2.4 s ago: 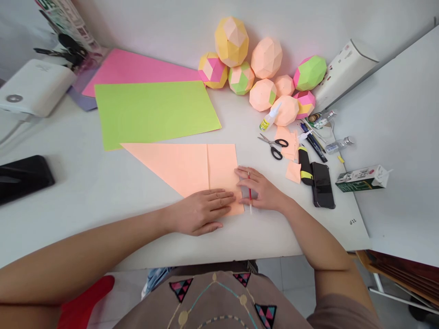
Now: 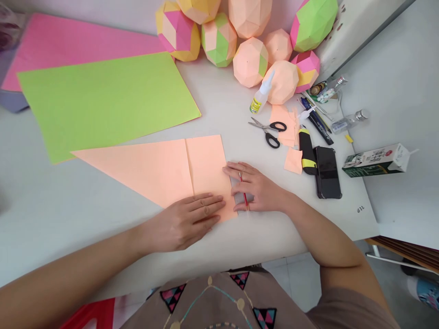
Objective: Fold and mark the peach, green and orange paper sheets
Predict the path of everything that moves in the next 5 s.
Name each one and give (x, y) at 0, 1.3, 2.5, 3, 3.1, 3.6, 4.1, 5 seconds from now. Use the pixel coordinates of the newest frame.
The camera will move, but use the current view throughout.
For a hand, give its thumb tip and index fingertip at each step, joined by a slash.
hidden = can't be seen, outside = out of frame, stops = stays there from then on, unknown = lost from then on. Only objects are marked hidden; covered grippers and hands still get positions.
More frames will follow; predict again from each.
red pen with white end: (244, 196) (245, 196) (245, 197) (246, 196) (246, 196) (249, 201) stops
left hand: (210, 228)/(222, 223) (209, 229)/(222, 223) (209, 230)/(221, 223) (210, 230)/(221, 224) (209, 229)/(221, 224) (209, 229)/(221, 224) (207, 225)/(219, 223) (201, 220)/(206, 229)

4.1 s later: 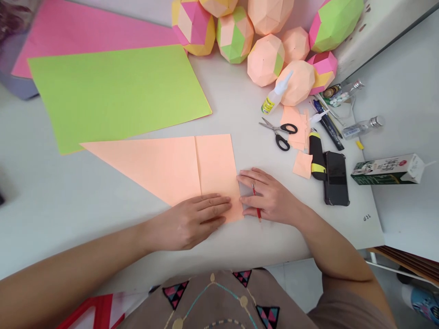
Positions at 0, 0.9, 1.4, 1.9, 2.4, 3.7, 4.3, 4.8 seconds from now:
red pen with white end: (257, 207) (258, 206) (264, 210) (241, 243) (238, 238) stops
left hand: (215, 226)/(226, 224) (210, 221)/(213, 230) (210, 219)/(207, 232) (210, 217)/(207, 228) (208, 213)/(201, 229) stops
right hand: (242, 211)/(244, 204) (242, 212)/(243, 204) (246, 217)/(242, 205) (218, 238)/(218, 241) (221, 233)/(225, 235) stops

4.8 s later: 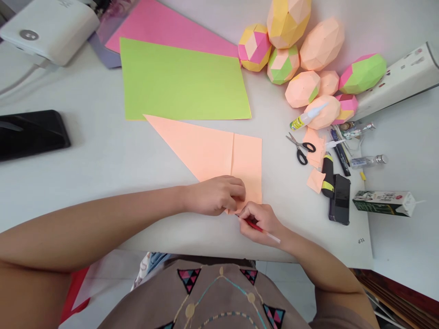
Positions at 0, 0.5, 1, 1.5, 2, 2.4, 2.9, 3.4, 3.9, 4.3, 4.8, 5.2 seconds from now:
large peach paper sheet: (219, 158) (220, 158) (224, 160) (228, 171) (227, 170) (226, 169) (226, 169) (225, 170) (224, 169) (225, 171) (206, 198) (206, 197)
red pen with white end: (258, 228) (260, 228) (280, 210) (269, 204) (267, 201) (268, 201) (268, 204) (268, 203) (267, 203) (268, 203) (272, 203) (275, 203)
left hand: (237, 203)/(227, 214) (237, 203)/(228, 215) (232, 188)/(239, 200) (217, 141)/(220, 132) (221, 150)/(220, 136) (218, 146)/(218, 136) (216, 145)/(217, 136) (218, 152)/(212, 130) (218, 149)/(208, 137) (214, 138)/(205, 141) (196, 191)/(190, 184) (208, 203)/(211, 173)
right hand: (243, 223)/(248, 224) (242, 223)/(247, 223) (271, 192)/(261, 192) (255, 201)/(259, 190) (255, 203)/(259, 193) (255, 202)/(259, 193) (256, 201)/(259, 196) (255, 201)/(260, 197) (255, 200)/(259, 196) (257, 199)/(259, 197) (263, 198)/(264, 198) (267, 198)/(265, 199)

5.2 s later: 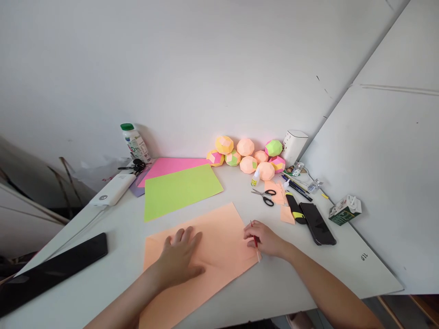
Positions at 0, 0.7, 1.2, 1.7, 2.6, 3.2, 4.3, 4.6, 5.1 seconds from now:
large peach paper sheet: (199, 260) (248, 264) (245, 264) (241, 256) (238, 249) (237, 250) (235, 246) stops
red pen with white end: (256, 243) (229, 222) (231, 227) (227, 225) (227, 228) stops
small peach paper square: (245, 253) (215, 222) (215, 218) (210, 216) stops
left hand: (201, 265)/(200, 239) (239, 255)/(242, 245) (218, 248)/(211, 229) (220, 250)/(223, 232) (221, 251)/(220, 232) (220, 250)/(216, 229) (220, 248)/(218, 232) stops
right hand: (250, 242)/(246, 243) (220, 218)/(221, 218) (221, 224)/(222, 225) (222, 222)/(221, 225) (224, 223)/(217, 224) (220, 229)/(217, 229) stops

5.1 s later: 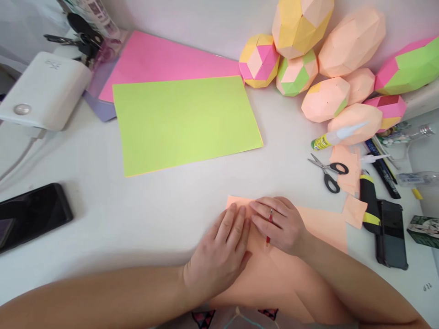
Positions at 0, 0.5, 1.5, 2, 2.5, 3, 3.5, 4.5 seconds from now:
left hand: (251, 248)/(250, 218) (250, 248)/(250, 218) (230, 210)/(238, 221) (233, 213)/(238, 222) (234, 213)/(240, 221) (234, 213)/(241, 220) (234, 213)/(241, 225) (231, 238)/(239, 222)
right hand: (257, 223)/(252, 219) (257, 224)/(252, 220) (256, 213)/(256, 222) stops

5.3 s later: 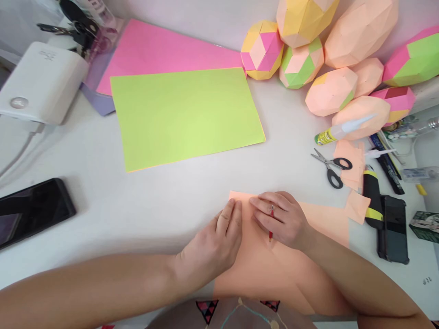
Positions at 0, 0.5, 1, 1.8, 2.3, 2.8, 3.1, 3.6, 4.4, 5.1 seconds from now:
red pen with white end: (271, 229) (271, 230) (271, 230) (271, 229) (294, 202) (292, 214) (290, 213) (290, 214) (290, 214) (295, 210)
left hand: (231, 232)/(241, 215) (231, 233)/(241, 216) (232, 234)/(241, 216) (231, 210)/(234, 216) (226, 224)/(247, 219) (232, 222)/(255, 214) stops
right hand: (257, 211)/(258, 218) (258, 212)/(257, 218) (257, 212)/(257, 218) (257, 211)/(258, 220) (299, 191)/(273, 190) (270, 202)/(277, 209) (270, 200)/(276, 209) (270, 201)/(276, 210) (270, 201)/(276, 210) (273, 197)/(279, 206)

